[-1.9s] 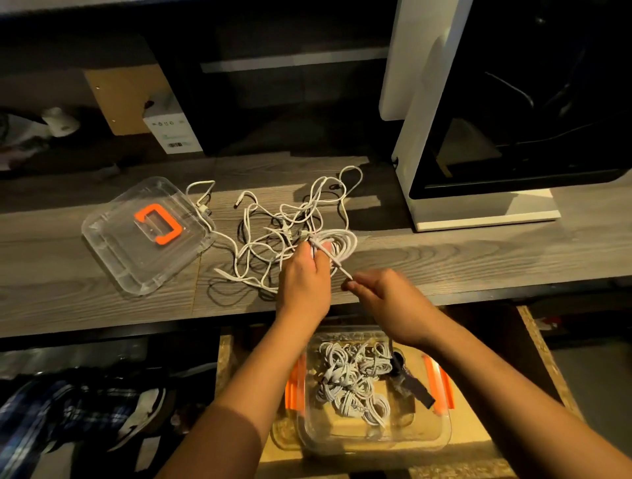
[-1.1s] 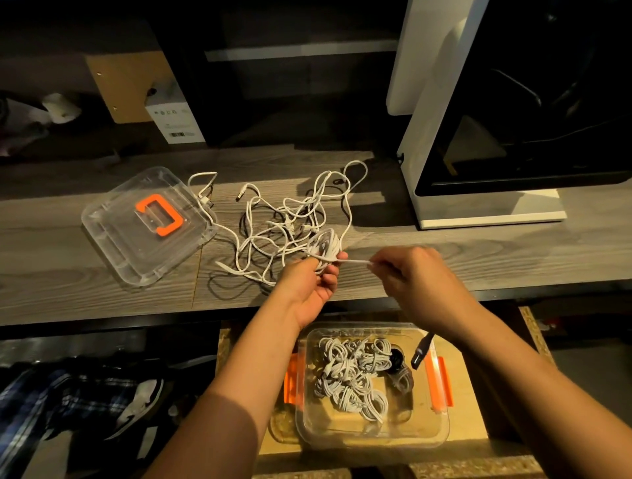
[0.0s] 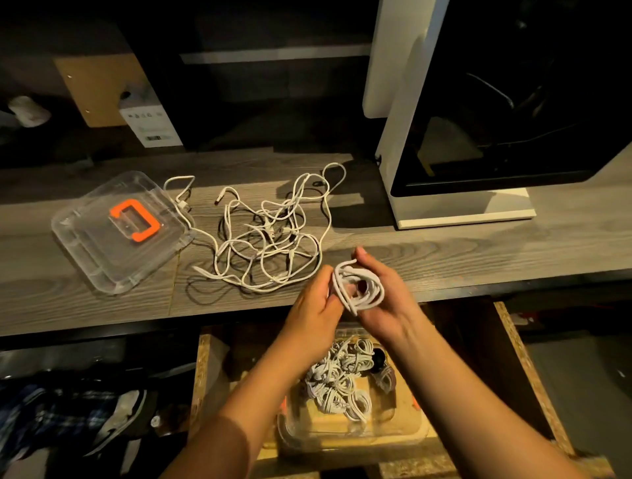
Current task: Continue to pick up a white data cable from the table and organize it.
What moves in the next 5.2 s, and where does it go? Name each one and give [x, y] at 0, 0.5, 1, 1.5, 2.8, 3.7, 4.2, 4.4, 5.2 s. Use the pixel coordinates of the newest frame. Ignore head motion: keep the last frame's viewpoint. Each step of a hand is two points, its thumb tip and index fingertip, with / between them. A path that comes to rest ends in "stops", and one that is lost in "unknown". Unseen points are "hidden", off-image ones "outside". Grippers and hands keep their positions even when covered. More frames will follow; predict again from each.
coiled white data cable: [357, 286] [330, 272] [335, 271] [340, 280] [329, 266] [342, 268] [346, 295] [347, 295] [339, 306]
left hand: [350, 281]/[352, 277] [329, 277]/[332, 268] [331, 278]/[336, 272] [330, 289]/[332, 281] [334, 267]/[340, 255] [338, 281]/[337, 275] [345, 300]/[347, 297] [342, 297]/[350, 297] [342, 307]/[330, 293]
right hand: [347, 249]/[344, 259] [351, 280]/[343, 271] [361, 265]/[355, 277] [346, 286]/[353, 295] [361, 263]/[366, 244] [357, 274]/[350, 277] [356, 297]/[341, 300] [352, 295]/[345, 298] [342, 309]/[335, 291]

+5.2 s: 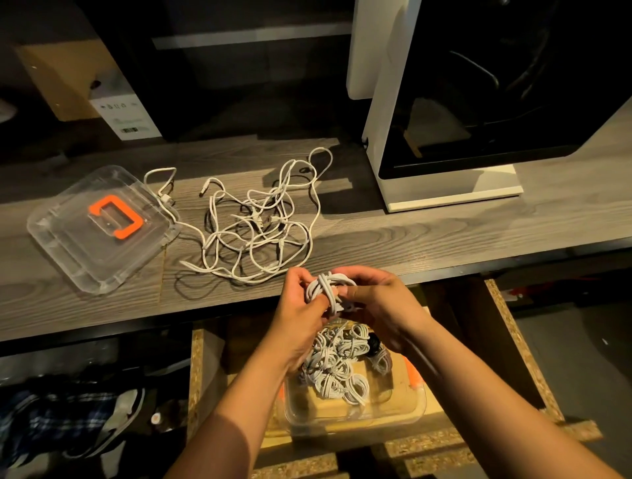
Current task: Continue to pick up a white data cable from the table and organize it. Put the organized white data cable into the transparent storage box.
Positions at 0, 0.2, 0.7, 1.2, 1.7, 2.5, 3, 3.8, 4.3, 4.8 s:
coiled white data cable: [330, 292] [330, 292] [334, 288] [328, 295] [335, 335] [311, 369] stops
long white data cable: [265, 223] [265, 223] [265, 223] [265, 223] [265, 223] [265, 223] [267, 231] [345, 230] [346, 232] [385, 231]
left hand: [334, 294]/[320, 281] [332, 295]/[329, 277] [337, 288]/[340, 269] [324, 297]/[331, 280] [323, 327]/[330, 314] [271, 291]/[276, 269] [265, 269]/[264, 261] [313, 241]/[316, 223] [306, 235]/[302, 224] [297, 215]/[303, 206]
right hand: [334, 295]/[325, 277] [334, 295]/[323, 277] [331, 288]/[325, 275] [330, 298]/[329, 283] [344, 325]/[344, 324] [323, 294]/[317, 278] [299, 254]/[297, 264] [382, 203]/[379, 204] [362, 232]/[358, 245] [385, 204]/[400, 211]

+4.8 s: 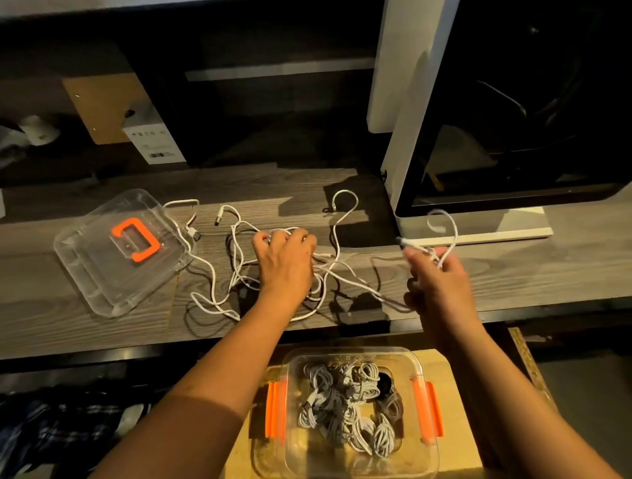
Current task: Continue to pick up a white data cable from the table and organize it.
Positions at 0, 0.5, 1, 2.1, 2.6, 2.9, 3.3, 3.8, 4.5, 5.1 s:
long white data cable: [400, 277] [380, 270] [410, 259] [403, 295] [426, 275] [426, 289] [403, 271] [398, 280] [396, 303] [373, 285]
left hand: [310, 250]/[317, 241] [291, 272]/[292, 257] [315, 276]/[300, 244] [394, 280]/[387, 278] [296, 259]/[295, 254] [295, 265]/[295, 258] [286, 284]/[279, 279] [259, 252]/[250, 255] [308, 268]/[317, 255] [324, 274]/[335, 267]
right hand: [400, 249]/[417, 258] [397, 282]/[391, 287] [442, 271]/[433, 265] [392, 311]/[387, 302] [447, 271]/[433, 263] [431, 269]/[430, 279] [417, 279]/[414, 282] [390, 298]/[395, 282] [407, 303]/[435, 265] [389, 247]/[385, 263]

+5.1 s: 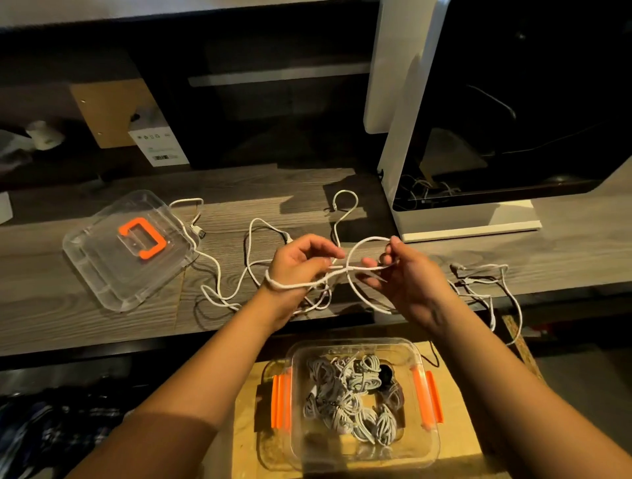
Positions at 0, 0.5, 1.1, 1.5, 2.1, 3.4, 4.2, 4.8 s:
long white data cable: [373, 274] [374, 282] [399, 327] [386, 280] [406, 279] [375, 292] [402, 309] [363, 308]
left hand: [328, 262]/[338, 254] [320, 267]/[325, 287] [313, 248]/[323, 242] [317, 256]/[322, 240] [281, 272]/[286, 256] [279, 284]/[278, 291] [301, 231]/[328, 237] [310, 271]/[298, 283]
right hand: [387, 237]/[384, 250] [416, 235]/[410, 243] [372, 263]/[359, 263] [381, 247]/[378, 266] [444, 233]/[433, 253] [374, 260]/[380, 270] [333, 318]/[335, 342] [356, 303]/[352, 311]

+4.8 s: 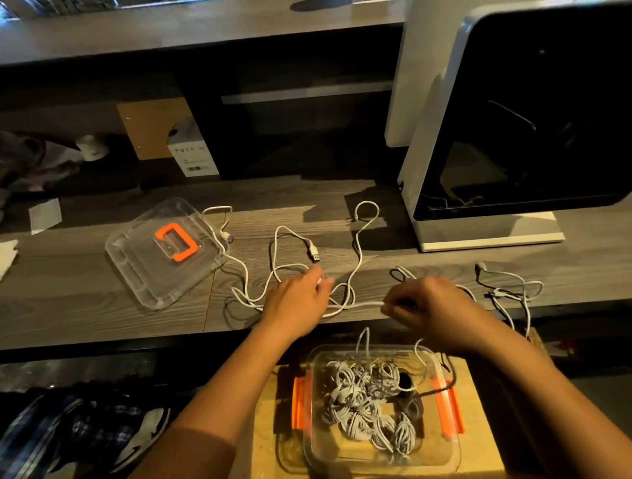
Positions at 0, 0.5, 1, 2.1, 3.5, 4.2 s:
long white data cable: [385, 311] [388, 303] [411, 304] [403, 309] [397, 286] [345, 257]
left hand: [334, 275]/[322, 286] [365, 276]/[375, 258] [337, 257]/[333, 255] [341, 240]/[335, 247] [307, 243]/[308, 241] [346, 226]/[355, 207]
right hand: [380, 305]/[375, 313] [391, 271]/[382, 284] [348, 321]/[344, 330] [322, 337]/[327, 348] [352, 313]/[352, 325] [366, 274]/[370, 303]

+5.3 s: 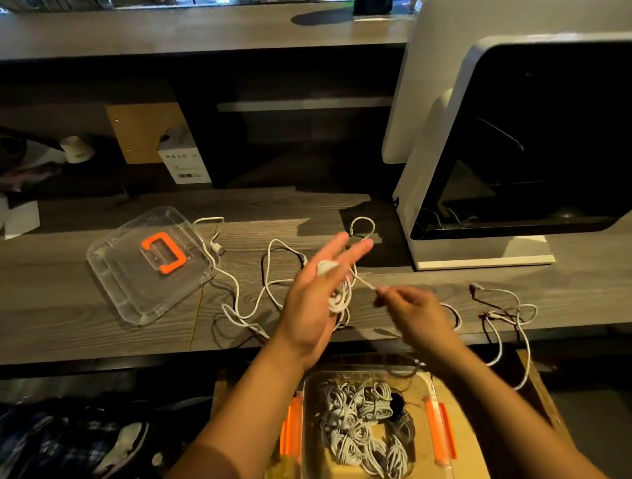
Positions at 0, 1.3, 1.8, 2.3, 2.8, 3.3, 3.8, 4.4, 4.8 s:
long white data cable: [338, 286] [330, 318] [327, 316] [344, 312] [339, 265] [314, 307] [326, 312] [319, 282] [321, 301]
left hand: [356, 259]/[364, 235] [341, 322]/[356, 295] [331, 245]/[318, 239] [355, 322]/[343, 311] [353, 243]/[363, 238] [324, 277]/[305, 276] [322, 321]/[336, 298] [335, 255]/[321, 249] [355, 318]/[325, 287]
right hand: [378, 284]/[369, 303] [408, 287]/[407, 299] [343, 342]/[352, 365] [421, 267]/[414, 274] [340, 319]/[338, 355] [386, 325]/[388, 336] [406, 252]/[399, 261] [338, 351]/[342, 367] [403, 271]/[414, 282]

